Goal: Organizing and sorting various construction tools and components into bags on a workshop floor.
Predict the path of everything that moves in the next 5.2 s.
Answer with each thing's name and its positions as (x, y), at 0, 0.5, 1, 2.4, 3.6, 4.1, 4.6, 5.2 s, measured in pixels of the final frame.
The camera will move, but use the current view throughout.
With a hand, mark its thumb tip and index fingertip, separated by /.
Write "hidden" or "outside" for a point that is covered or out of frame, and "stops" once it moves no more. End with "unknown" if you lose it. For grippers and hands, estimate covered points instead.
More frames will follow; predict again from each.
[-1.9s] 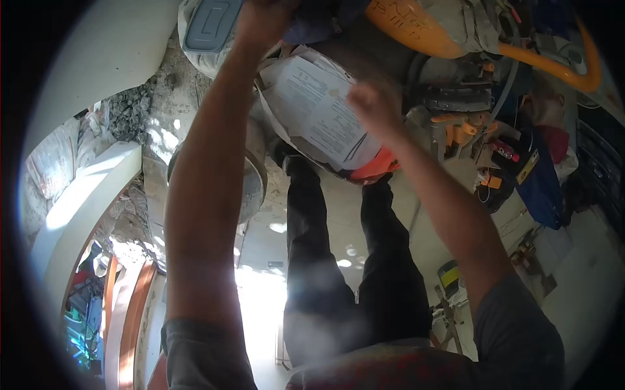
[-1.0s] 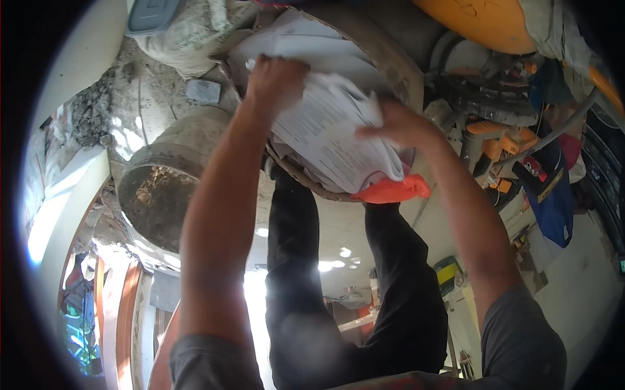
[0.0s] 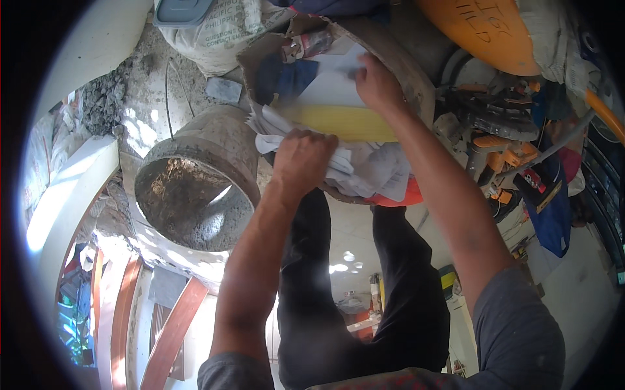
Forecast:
stack of white printed papers: (337, 161) (333, 166) (334, 175) (335, 167) (356, 178) (382, 135) (332, 120) (352, 111)
bundle of yellow sheets and brown envelopes: (342, 122) (343, 125) (341, 126) (343, 120) (363, 119) hidden hidden hidden
small red-orange bag: (402, 195) (402, 195) (402, 195) (402, 195) (402, 195) (402, 195) (402, 195) (409, 175)
left hand: (320, 152)/(324, 150) (329, 168)/(331, 167) (330, 177)/(334, 171) (337, 173)/(348, 143) (351, 194)/(369, 159) (345, 56)/(350, 42) (336, 161)/(339, 123) (346, 115)/(344, 105)
right hand: (358, 74)/(360, 61) (359, 67)/(372, 40) (382, 146)/(380, 116) (381, 71)/(380, 52) (370, 113)/(370, 88) (396, 180)/(400, 164) (378, 126)/(366, 122) (381, 191)/(384, 184)

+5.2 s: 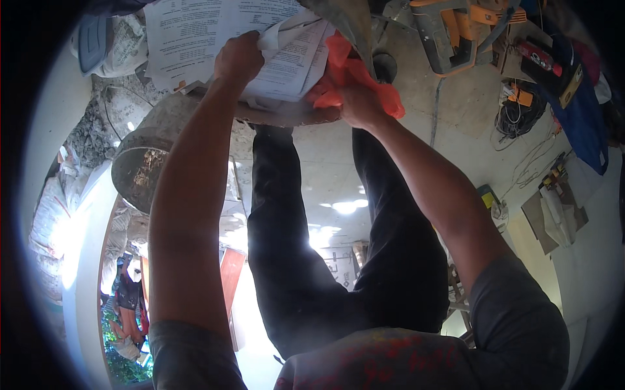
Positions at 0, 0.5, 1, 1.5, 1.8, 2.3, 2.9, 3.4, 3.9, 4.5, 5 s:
small red-orange bag: (353, 80) (362, 102) (333, 99) (351, 95) (359, 102) stops
large navy blue bag: (582, 122) (582, 122) (582, 122) (582, 122) (582, 122) (582, 122) (582, 122) (586, 125) (582, 114) (597, 134) (606, 190)
left hand: (256, 50)/(254, 42) (352, 110)/(333, 95) (287, 84)/(290, 85) (254, 112)/(260, 117) (247, 214)/(251, 218) (313, 247)/(313, 242) (431, 170)/(429, 178) (592, 170)/(592, 146) (601, 140)/(598, 133) unknown
right hand: (341, 109)/(343, 101) (325, 161)/(328, 160) (348, 127)/(352, 116) (341, 148)/(341, 135) (464, 167)/(463, 156) (446, 241)/(447, 238) (510, 212)/(508, 209) (509, 221)/(506, 218) (515, 232)/(512, 230) (593, 161)/(590, 159) (584, 198)/(585, 190)

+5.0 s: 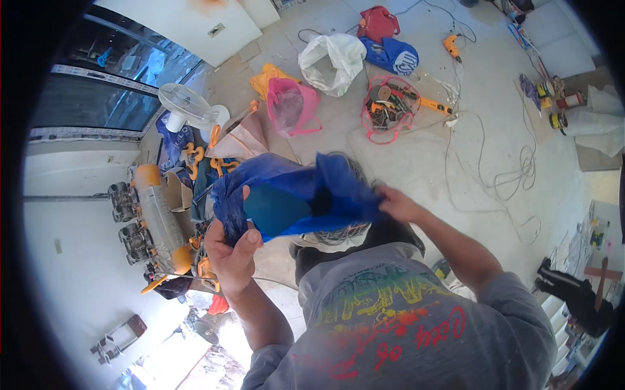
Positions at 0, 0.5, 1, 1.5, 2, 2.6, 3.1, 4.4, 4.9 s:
large navy blue bag: (293, 198) (439, 173) (484, 179) (412, 130) (294, 41) (222, 56) (224, 62) (215, 64) (212, 90)
left hand: (255, 232)/(241, 194) (494, 270)/(485, 231) (528, 255)/(517, 224) (345, 136)/(347, 117) (241, 214)/(243, 217) (260, 240)/(263, 244) (246, 203)/(250, 208) (237, 180)/(235, 185) (219, 186)/(218, 186)
right hand: (379, 208)/(374, 198) (421, 211)/(425, 182) (467, 195)/(476, 172) (465, 123)/(476, 116) outside (204, 13)/(212, 14) (199, 34)/(208, 33) (206, 50)/(213, 48) (229, 170)/(235, 168)

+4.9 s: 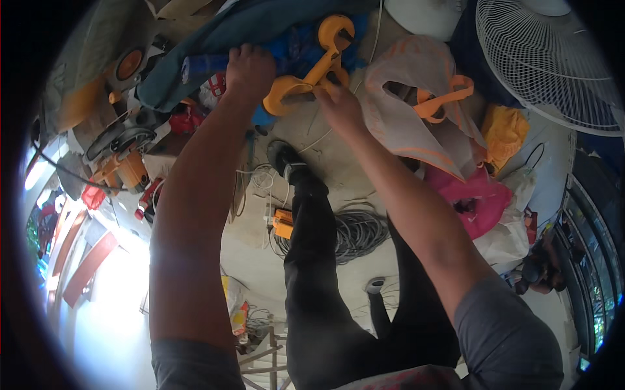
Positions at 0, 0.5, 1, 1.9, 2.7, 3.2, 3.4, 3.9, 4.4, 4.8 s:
orange triple suction cup lifter: (317, 70) (336, 145) (317, 167) (324, 192) (324, 192) (324, 192) (324, 192) (324, 192) (324, 192) hidden
blue caulking gun: (234, 64) (221, 76) (183, 45) (212, 45) stops
bright blue tote bag: (293, 63) (293, 63) (293, 63) (304, 88) (373, 196) (379, 191) (382, 189) (375, 184) (407, 216) (385, 237)
left hand: (261, 72)/(258, 63) (231, 75)/(237, 69) (180, 57)/(181, 39) (238, 73)/(221, 37) (325, 138)/(274, 114) (314, 190)/(296, 177) (314, 193)/(315, 187) (299, 169)/(318, 159) (321, 209)/(327, 204) (289, 182)/(307, 172)
right hand: (317, 98)/(326, 100) (335, 162)/(346, 148) (319, 163)/(326, 159) (294, 146)/(297, 131) (388, 279)/(386, 276) (408, 229)/(417, 226) (364, 185)/(373, 160) (343, 189)/(348, 160) (369, 235)/(374, 216) (371, 296)/(376, 272)

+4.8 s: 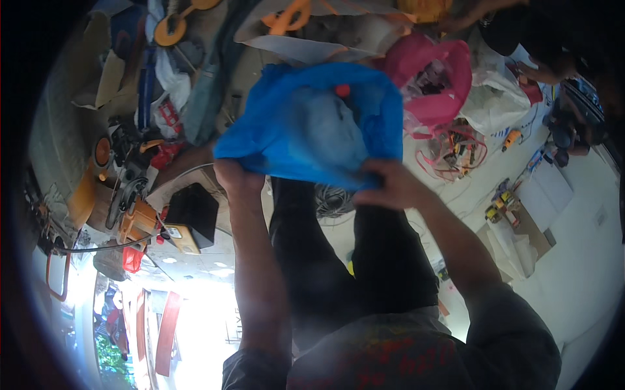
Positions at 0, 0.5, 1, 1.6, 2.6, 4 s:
bright blue tote bag: (312, 125) (376, 109) (345, 115) (364, 124) (306, 114) (377, 115)
thin black coil of tape: hidden (407, 122) (482, 159) (434, 171) (424, 120) (424, 120)
clear plastic bag: (327, 127) (401, 113) (447, 127) (394, 150) (390, 128) (390, 128)
left hand: (236, 134)/(246, 120) (310, 105)/(300, 92) (281, 119)/(284, 120) (317, 98)/(335, 96) (311, 93)/(310, 74) (363, 113)/(369, 99)
right hand: (356, 196)/(360, 174) (421, 173)/(418, 166) (501, 186)/(500, 171) (452, 190)/(450, 186) (321, 93)/(320, 83) (421, 125)/(430, 123)

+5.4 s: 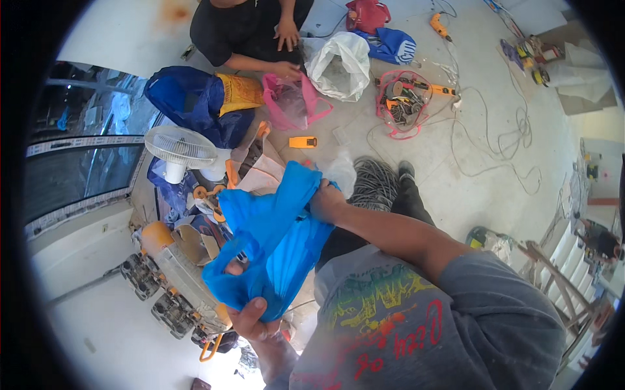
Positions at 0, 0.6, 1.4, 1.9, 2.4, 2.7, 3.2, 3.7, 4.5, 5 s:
bright blue tote bag: (273, 244) (337, 232) (307, 249) (334, 231) (507, 124) (538, 114) (570, 117) (574, 79) outside outside
dark gray foam tape roll: hidden (383, 203) (330, 154) (391, 146) hidden hidden hidden hidden hidden hidden
left hand: (256, 299)/(230, 261) (319, 261)/(301, 244) (303, 295)/(277, 273) (354, 277)/(322, 232) (553, 134)/(549, 95) (545, 97)/(540, 79) (544, 91)/(539, 68) (558, 72)/(552, 71) outside outside
right hand: (313, 205)/(316, 194) (393, 194)/(387, 184) (336, 146)/(336, 145) (370, 210)/(361, 197) (496, 146)/(488, 139) (552, 136)/(548, 126) (594, 135)/(588, 127) (594, 79)/(590, 75) (527, 1)/(525, 1) outside

